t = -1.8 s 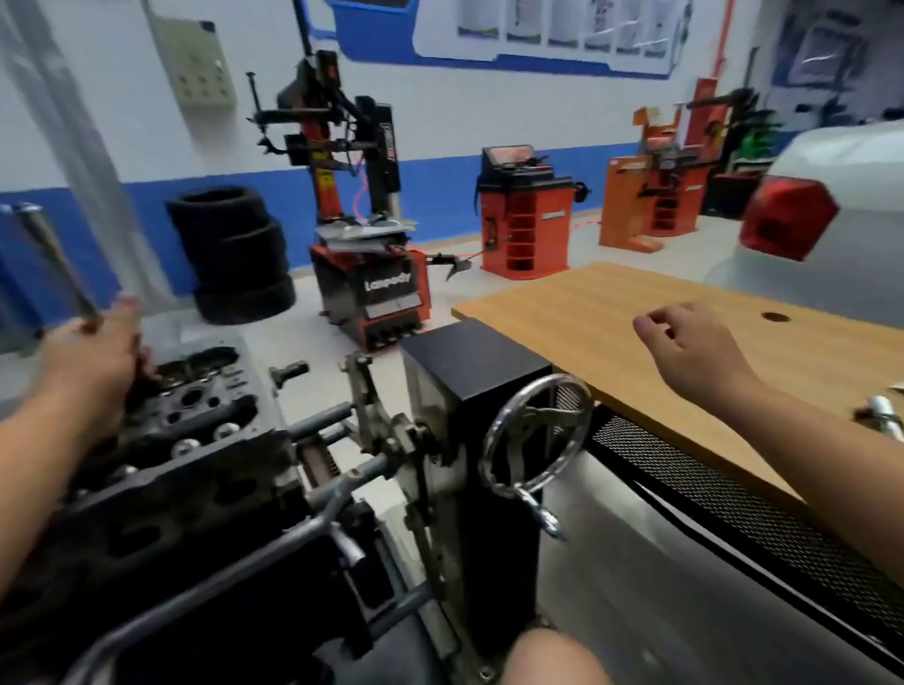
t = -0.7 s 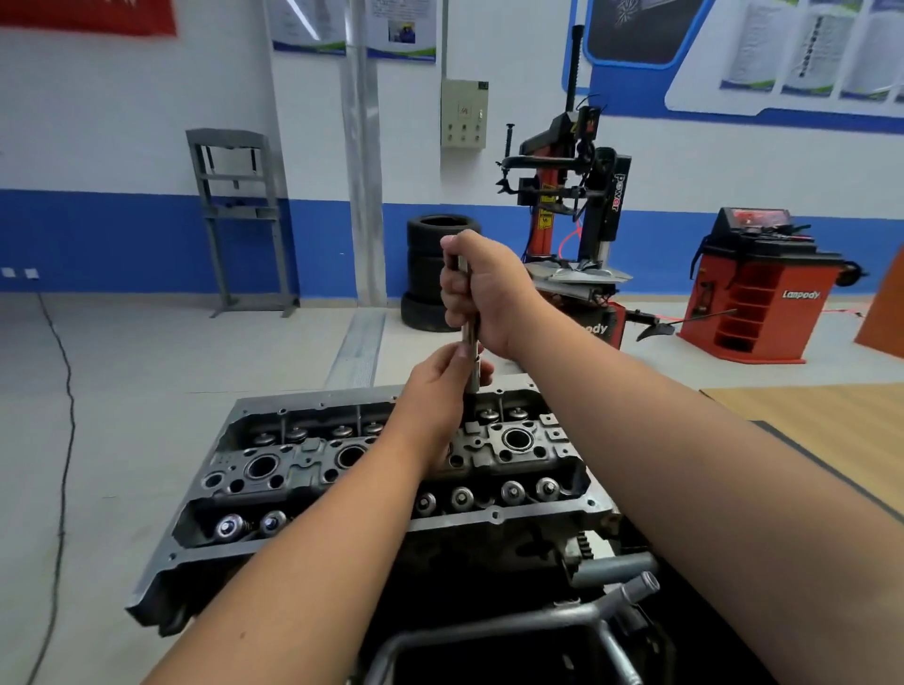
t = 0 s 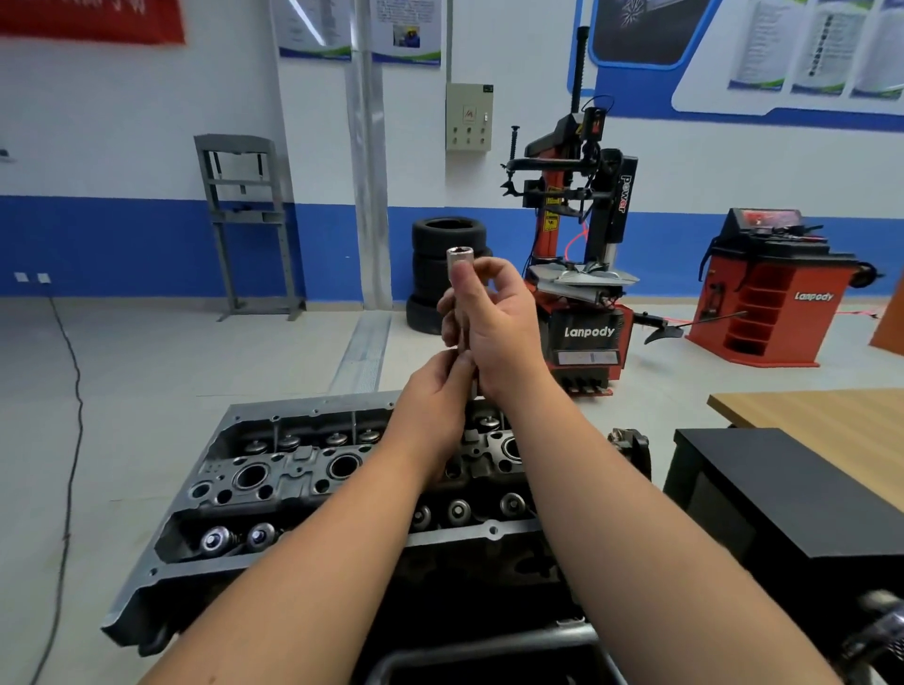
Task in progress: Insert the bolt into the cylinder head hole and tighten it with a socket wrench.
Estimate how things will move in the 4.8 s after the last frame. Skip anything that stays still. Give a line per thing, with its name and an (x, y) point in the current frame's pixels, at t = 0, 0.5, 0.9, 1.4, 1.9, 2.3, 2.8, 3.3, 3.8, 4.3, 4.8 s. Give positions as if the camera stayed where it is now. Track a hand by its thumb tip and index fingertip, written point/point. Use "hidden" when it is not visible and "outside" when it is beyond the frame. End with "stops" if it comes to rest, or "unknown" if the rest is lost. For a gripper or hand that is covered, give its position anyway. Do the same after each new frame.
chrome socket wrench extension bar: (463, 318) (474, 303) (475, 289) (466, 289) (467, 287) (465, 286) (469, 287) (472, 287) (470, 300) (472, 295) (464, 290)
left hand: (472, 345)/(489, 358) (471, 348)/(488, 357) (467, 347)/(489, 366) (466, 340)/(493, 358) (466, 338)/(494, 356) (458, 333)/(490, 355) (466, 342)/(490, 359) stops
right hand: (448, 264)/(455, 278) (446, 289)/(462, 303) (471, 293)/(463, 312) (465, 294)/(455, 313) (466, 296)/(453, 309) (466, 295)/(459, 308) (468, 295)/(456, 319) (460, 295)/(454, 311) (448, 298)/(465, 307) (455, 298)/(466, 310) (457, 298)/(459, 314)

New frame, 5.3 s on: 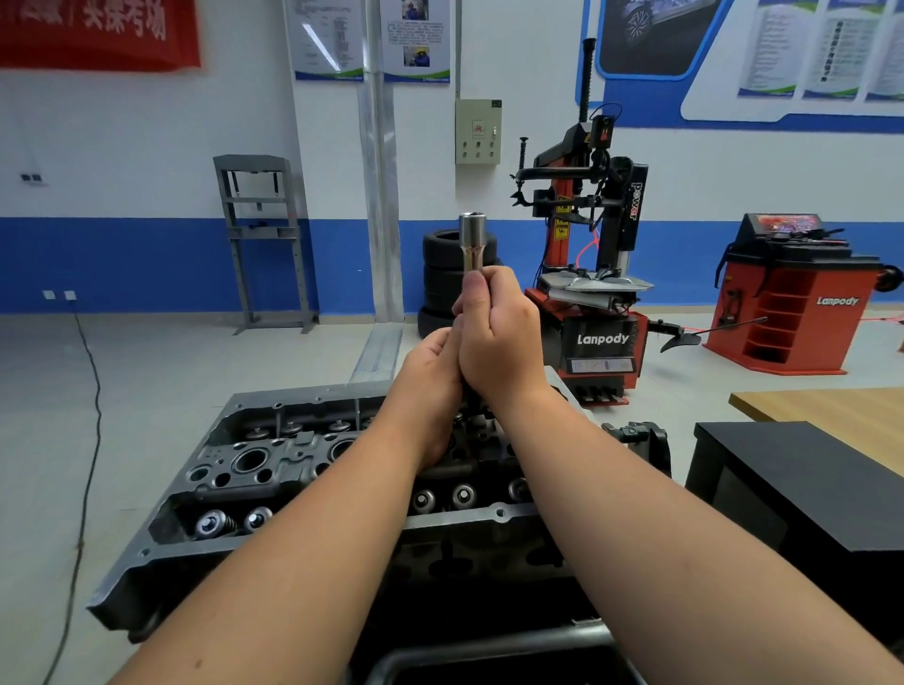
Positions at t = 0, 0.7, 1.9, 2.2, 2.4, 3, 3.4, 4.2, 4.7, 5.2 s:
right hand: (471, 274)/(462, 293) (455, 275)/(468, 288) (451, 275)/(468, 288) (470, 269)/(455, 297) (462, 271)/(467, 291) (475, 269)/(454, 294) (471, 271)/(453, 294) stops

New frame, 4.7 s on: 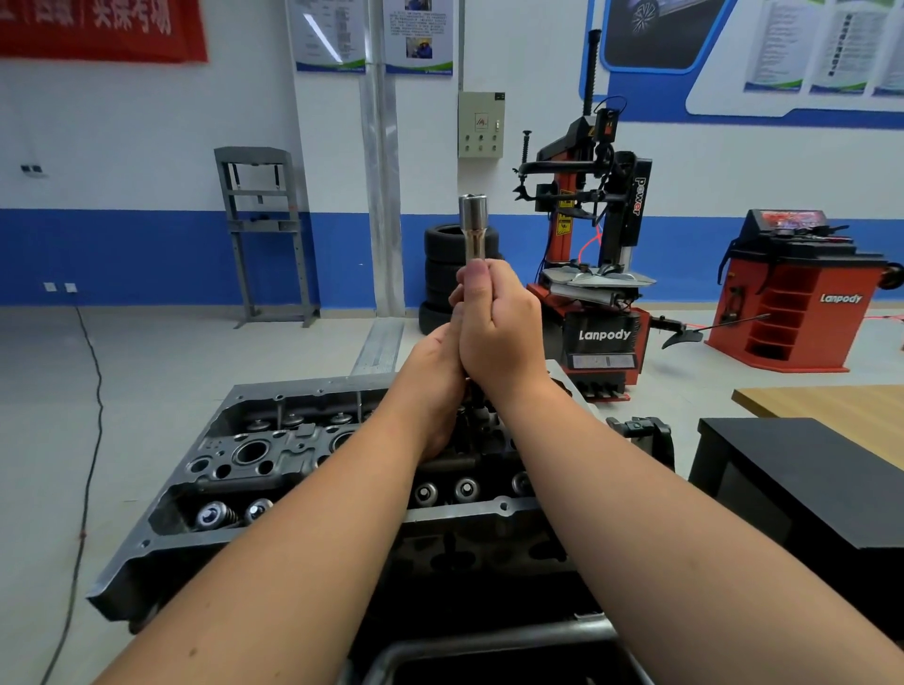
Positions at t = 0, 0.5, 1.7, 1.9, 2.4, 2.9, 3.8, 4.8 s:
left hand: (473, 303)/(502, 330) (475, 308)/(502, 333) (477, 322)/(482, 331) (467, 306)/(500, 325) (471, 309)/(502, 330) (473, 314)/(500, 327) stops
right hand: (473, 263)/(458, 288) (469, 258)/(454, 285) (460, 260)/(470, 280) (479, 256)/(457, 282) (476, 254)/(455, 278) (459, 255)/(460, 268) (474, 250)/(458, 275) (454, 254)/(464, 270)

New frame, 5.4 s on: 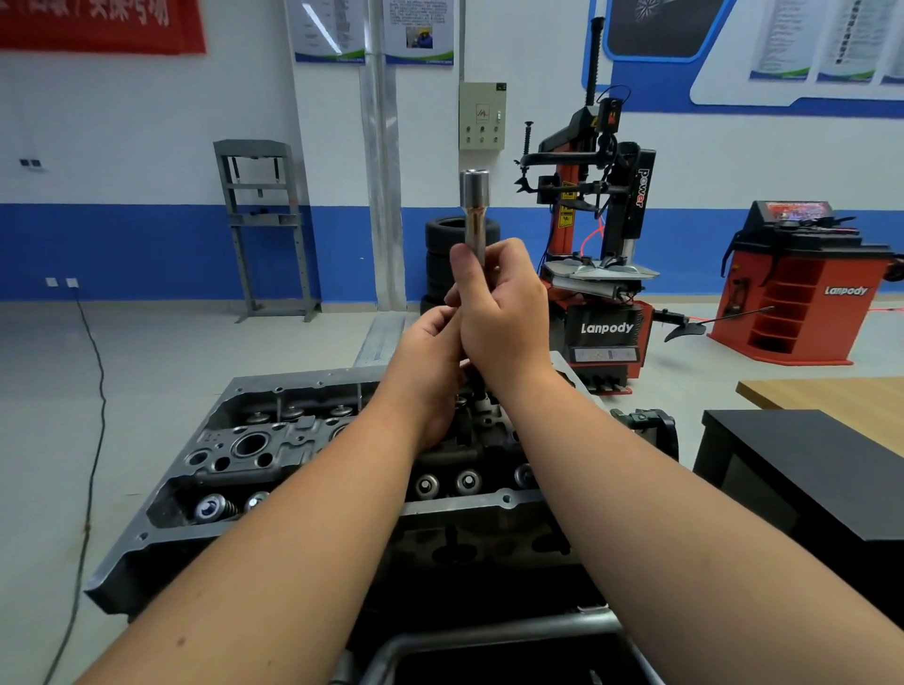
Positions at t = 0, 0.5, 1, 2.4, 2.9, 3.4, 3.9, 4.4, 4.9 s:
right hand: (460, 243)/(469, 267) (465, 243)/(463, 272) (466, 242)/(463, 271) (472, 238)/(457, 269) (479, 238)/(454, 269) (476, 235)/(452, 262) (470, 237)/(455, 265) (468, 237)/(459, 264) (457, 234)/(467, 257)

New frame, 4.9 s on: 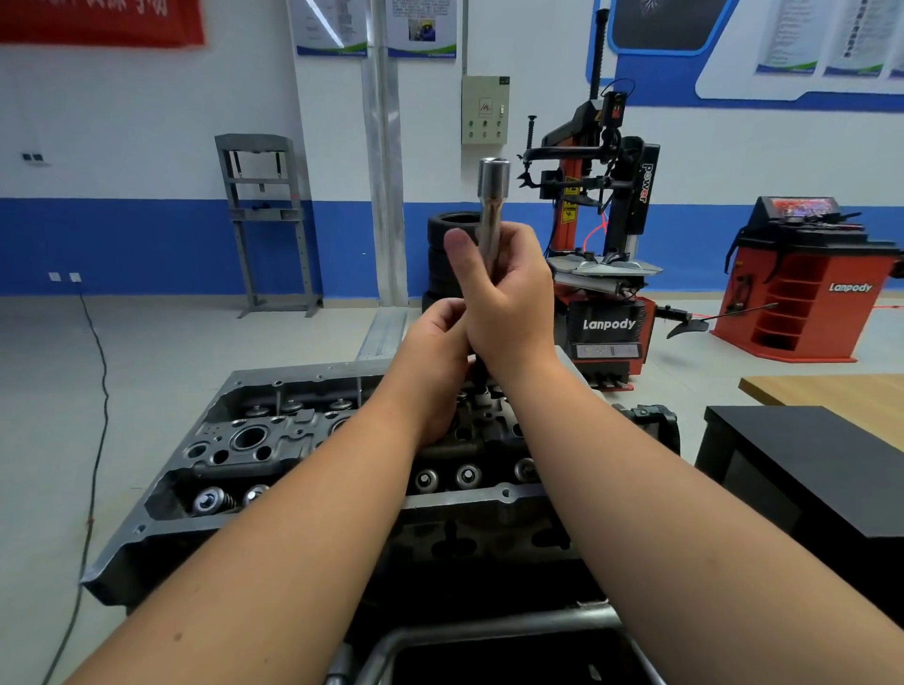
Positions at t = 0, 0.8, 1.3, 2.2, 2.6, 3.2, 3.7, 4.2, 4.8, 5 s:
chrome socket wrench extension bar: (487, 249) (478, 226) (487, 232) (479, 228) (469, 231) (480, 226) (489, 246) (477, 236) (473, 240) (477, 231)
left hand: (485, 308)/(495, 307) (476, 297)/(503, 309) (479, 301)/(500, 307) (476, 290)/(509, 305) (464, 277)/(503, 302) (479, 300)/(497, 309) (481, 304)/(498, 309) (480, 301)/(489, 306) (474, 288)/(500, 305) (474, 297)/(503, 306)
right hand: (458, 226)/(467, 249) (472, 229)/(453, 264) (471, 227)/(463, 259) (476, 231)/(460, 274) (475, 235)/(462, 268) (471, 228)/(461, 255) (466, 225)/(469, 253) (463, 231)/(473, 250) (459, 241)/(464, 264) (471, 236)/(456, 258)

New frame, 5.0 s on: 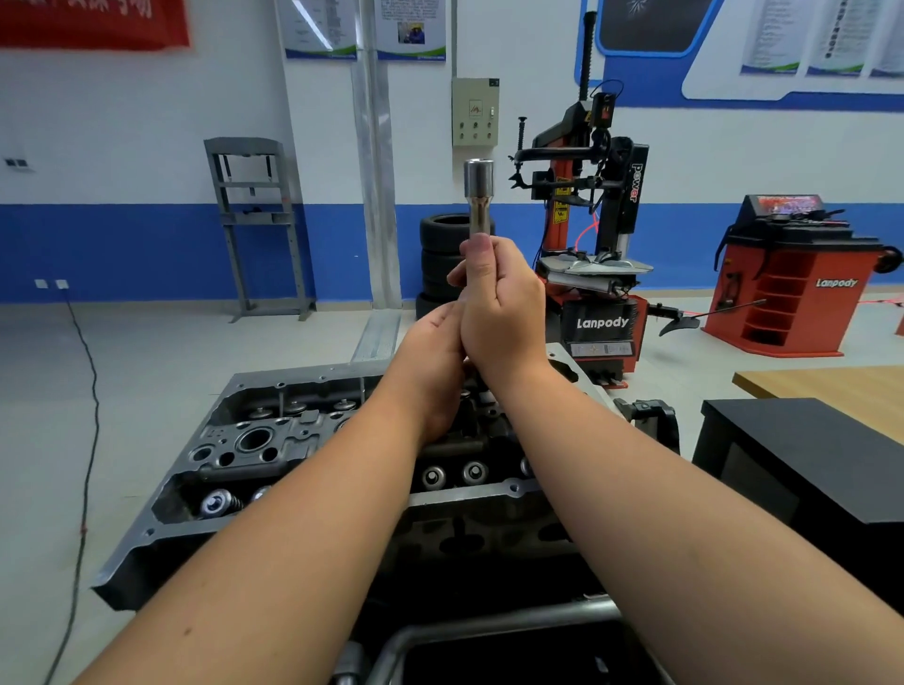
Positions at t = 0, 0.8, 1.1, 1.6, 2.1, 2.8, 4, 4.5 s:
chrome socket wrench extension bar: (479, 230) (479, 231) (497, 257) (492, 251) (495, 261) (482, 250) (493, 247) (490, 246)
left hand: (476, 296)/(505, 305) (473, 289)/(498, 297) (495, 303)/(505, 305) (488, 299)/(510, 319) (491, 294)/(508, 313) (473, 288)/(508, 302) (480, 288)/(508, 306) (484, 291)/(509, 306)
right hand: (473, 235)/(458, 257) (473, 234)/(451, 263) (457, 227)/(481, 244) (463, 241)/(478, 251) (462, 256)/(486, 257) (473, 256)/(482, 285) (473, 254)/(473, 274) (473, 252)/(464, 275)

